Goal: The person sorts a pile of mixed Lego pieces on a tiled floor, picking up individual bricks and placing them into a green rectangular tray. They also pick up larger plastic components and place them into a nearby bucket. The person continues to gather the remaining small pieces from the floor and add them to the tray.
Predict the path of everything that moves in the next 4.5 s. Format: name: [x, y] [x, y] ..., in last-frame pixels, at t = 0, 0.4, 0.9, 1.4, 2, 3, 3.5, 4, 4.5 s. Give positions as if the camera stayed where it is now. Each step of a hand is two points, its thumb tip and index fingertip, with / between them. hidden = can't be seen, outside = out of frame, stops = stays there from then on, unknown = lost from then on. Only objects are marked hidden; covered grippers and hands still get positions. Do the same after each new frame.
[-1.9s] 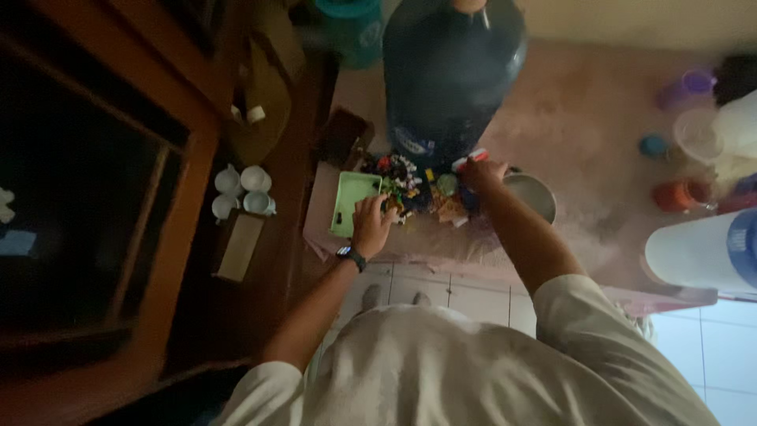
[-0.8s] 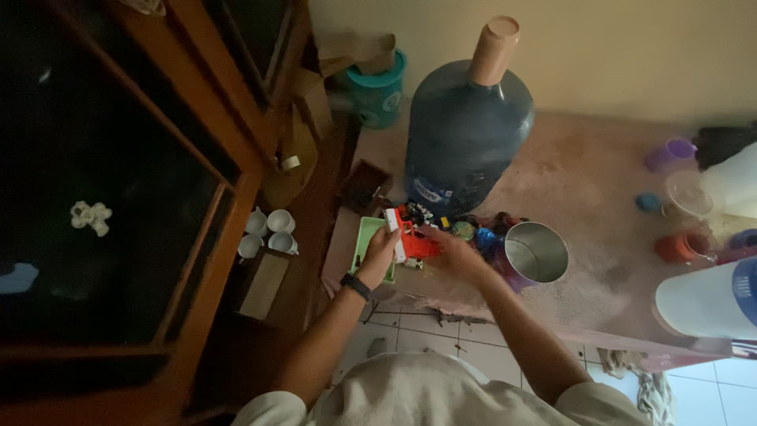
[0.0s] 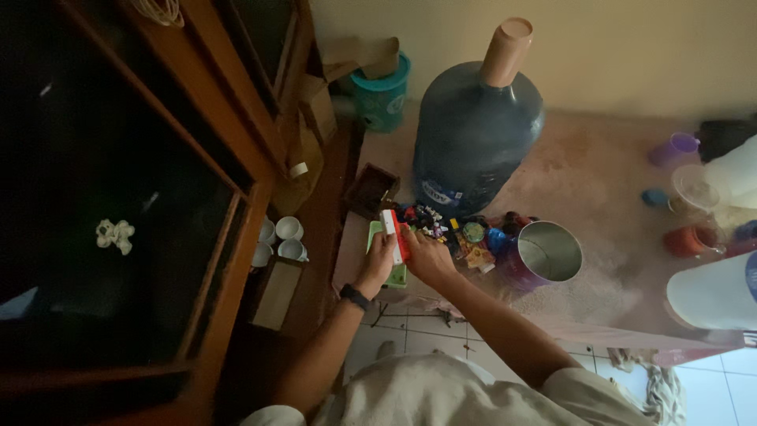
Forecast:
red and white plastic toy: [395, 235] [389, 233] [433, 237] [572, 237] [546, 237] [558, 243] [571, 249] stops
light blue plastic toy: [497, 240] [497, 240] [497, 240] [497, 240] [497, 240] [497, 240] [496, 230] [496, 219] [495, 209]
left hand: [392, 234]/[395, 238] [401, 237]/[397, 241] [416, 232]/[421, 240] [446, 233]/[445, 239] [442, 233]/[441, 233] [442, 237]/[438, 240] [438, 247]/[436, 249] [440, 249]/[436, 255] [443, 246]/[442, 254]
right hand: [406, 255]/[405, 227] [406, 251]/[405, 227] [426, 256]/[435, 229] [533, 238]/[540, 223] [516, 242]/[524, 225] [528, 231]/[536, 222] [478, 239]/[483, 216] [476, 234]/[482, 221] [484, 221]/[499, 193]

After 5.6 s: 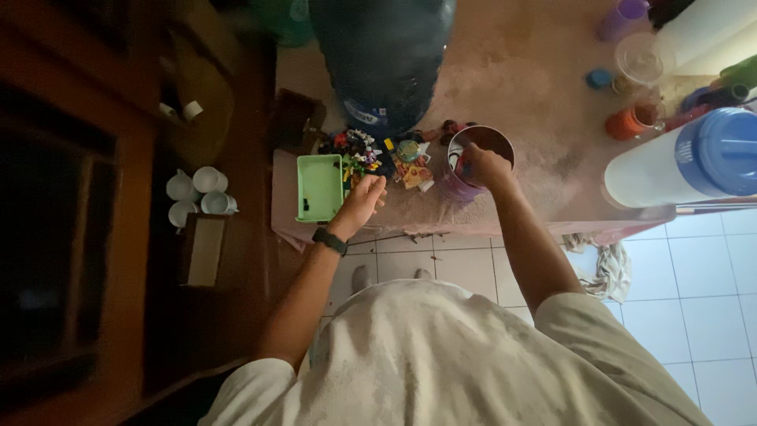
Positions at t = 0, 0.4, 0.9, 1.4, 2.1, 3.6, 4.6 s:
round pale green toy: [408, 150] [408, 150] [406, 159] [406, 153] [439, 138] [459, 154] [475, 159]
yellow and red plastic packet: [412, 173] [412, 173] [412, 173] [412, 173] [412, 173] [412, 173] [412, 156]
left hand: [383, 179]/[384, 185] [383, 182]/[385, 187] [377, 188]/[377, 197] [374, 189]/[374, 197] [385, 187]/[383, 194] [404, 201]/[399, 200] [375, 202]/[373, 204]
right hand: [463, 168]/[465, 153] [459, 146]/[472, 140] [403, 173]/[396, 151] [401, 175]/[394, 152] [431, 148]/[431, 132] [461, 161]/[456, 141] [401, 183]/[410, 147]

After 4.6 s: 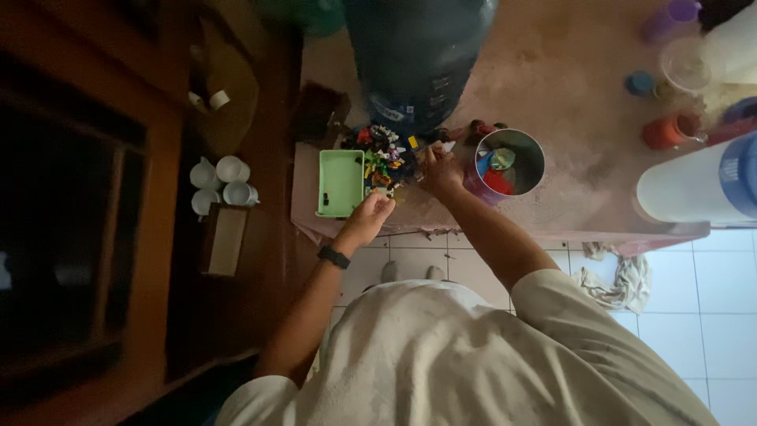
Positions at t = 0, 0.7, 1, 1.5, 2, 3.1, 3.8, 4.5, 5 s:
yellow and red plastic packet: [433, 159] [406, 166] [378, 164] [378, 164] [377, 167] [490, 175] [484, 186] stops
red toy car with black wheels: [480, 129] [480, 129] [480, 129] [480, 129] [480, 129] [480, 129] [480, 129] [474, 140] [512, 112]
left hand: [392, 203]/[389, 205] [397, 170]/[410, 171] [376, 163]/[381, 157] [379, 166]/[366, 145] [396, 162]/[376, 141] [410, 178]/[404, 171] [417, 182]/[414, 179] [416, 187]/[411, 185] [443, 184]/[415, 156]
right hand: [418, 183]/[429, 147] [410, 179]/[419, 150] [401, 179]/[407, 155] [393, 172]/[393, 156] [394, 188]/[393, 165] [493, 168]/[506, 162] [506, 133]/[504, 121] [476, 133]/[469, 137] [507, 125]/[505, 118]

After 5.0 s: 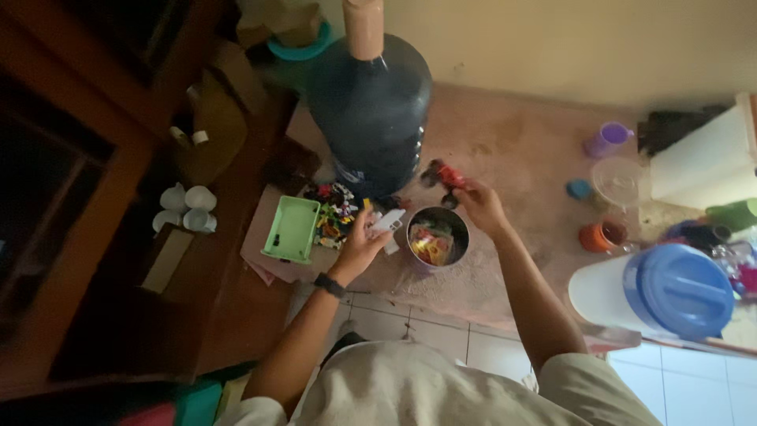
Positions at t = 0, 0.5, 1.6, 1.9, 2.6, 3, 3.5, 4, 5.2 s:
white toy pistol: [387, 225] [387, 225] [387, 225] [392, 220] [401, 210] [392, 216] [372, 217] [352, 222] [453, 217]
red toy car with black wheels: [445, 179] [418, 224] [427, 231] [436, 246] stops
left hand: [388, 233]/[371, 206] [407, 231]/[402, 198] [370, 227]/[369, 203] [375, 222]/[387, 210] [366, 241]/[371, 222] [356, 273]/[354, 264] [348, 258]/[353, 260] [341, 220]/[354, 220] [391, 224]/[402, 224]
right hand: [458, 192]/[458, 186] [435, 233]/[431, 225] [433, 237]/[435, 217] [382, 238]/[384, 219] [379, 229]/[385, 214] [390, 224]/[394, 216] [385, 220]/[392, 214] [367, 248]/[367, 229] [460, 235]/[459, 233]

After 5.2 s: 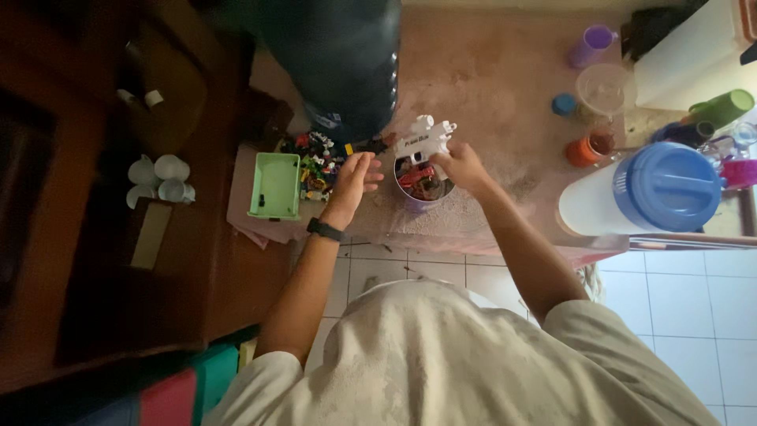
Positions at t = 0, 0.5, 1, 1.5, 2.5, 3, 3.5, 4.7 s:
white toy pistol: [423, 141] [428, 158] [411, 156] stops
black and brown toy gun: [377, 144] [377, 144] [377, 144] [376, 159] [370, 144] [430, 169] [430, 177] [417, 155]
left hand: [364, 155]/[374, 156] [366, 164]/[373, 167] [359, 165]/[366, 168] [350, 176]/[354, 180] [353, 178]/[357, 182] [387, 182]/[385, 179] [395, 194]/[389, 187] [312, 210]/[308, 206]
right hand: [433, 159]/[432, 158] [436, 166]/[444, 175] [416, 139]/[424, 121] [354, 150]/[350, 137] [369, 147]/[366, 132] [429, 183]/[432, 165] [435, 194]/[439, 166] [361, 197]/[365, 177]

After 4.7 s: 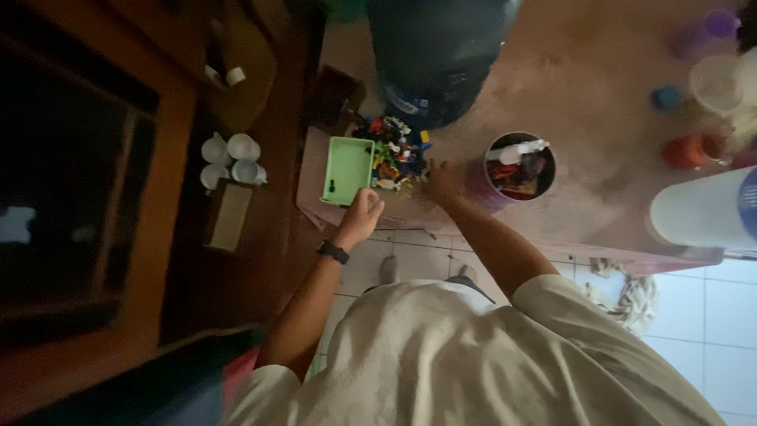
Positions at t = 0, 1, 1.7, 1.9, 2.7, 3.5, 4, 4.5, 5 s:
small round blue and gray toy: [428, 174] [478, 169] [509, 197] [511, 195] [521, 186] stops
dark blue plastic piece: hidden hidden [408, 149] [408, 149] [408, 149] [408, 134] [417, 133] [426, 136] [435, 138]
left hand: [381, 203]/[375, 198] [396, 196]/[395, 186] [438, 203]/[432, 192] [438, 207]/[430, 195] [369, 180]/[367, 176] [361, 200]/[358, 192] [364, 194]/[359, 186] [376, 197]/[374, 187] [387, 202]/[386, 191]
right hand: [424, 190]/[429, 169] [466, 173]/[481, 156] [507, 201]/[521, 184] [510, 201]/[526, 184] [419, 174]/[418, 146] [410, 142]/[417, 132] [419, 147]/[422, 134] [427, 147]/[445, 135] [436, 143]/[449, 132]

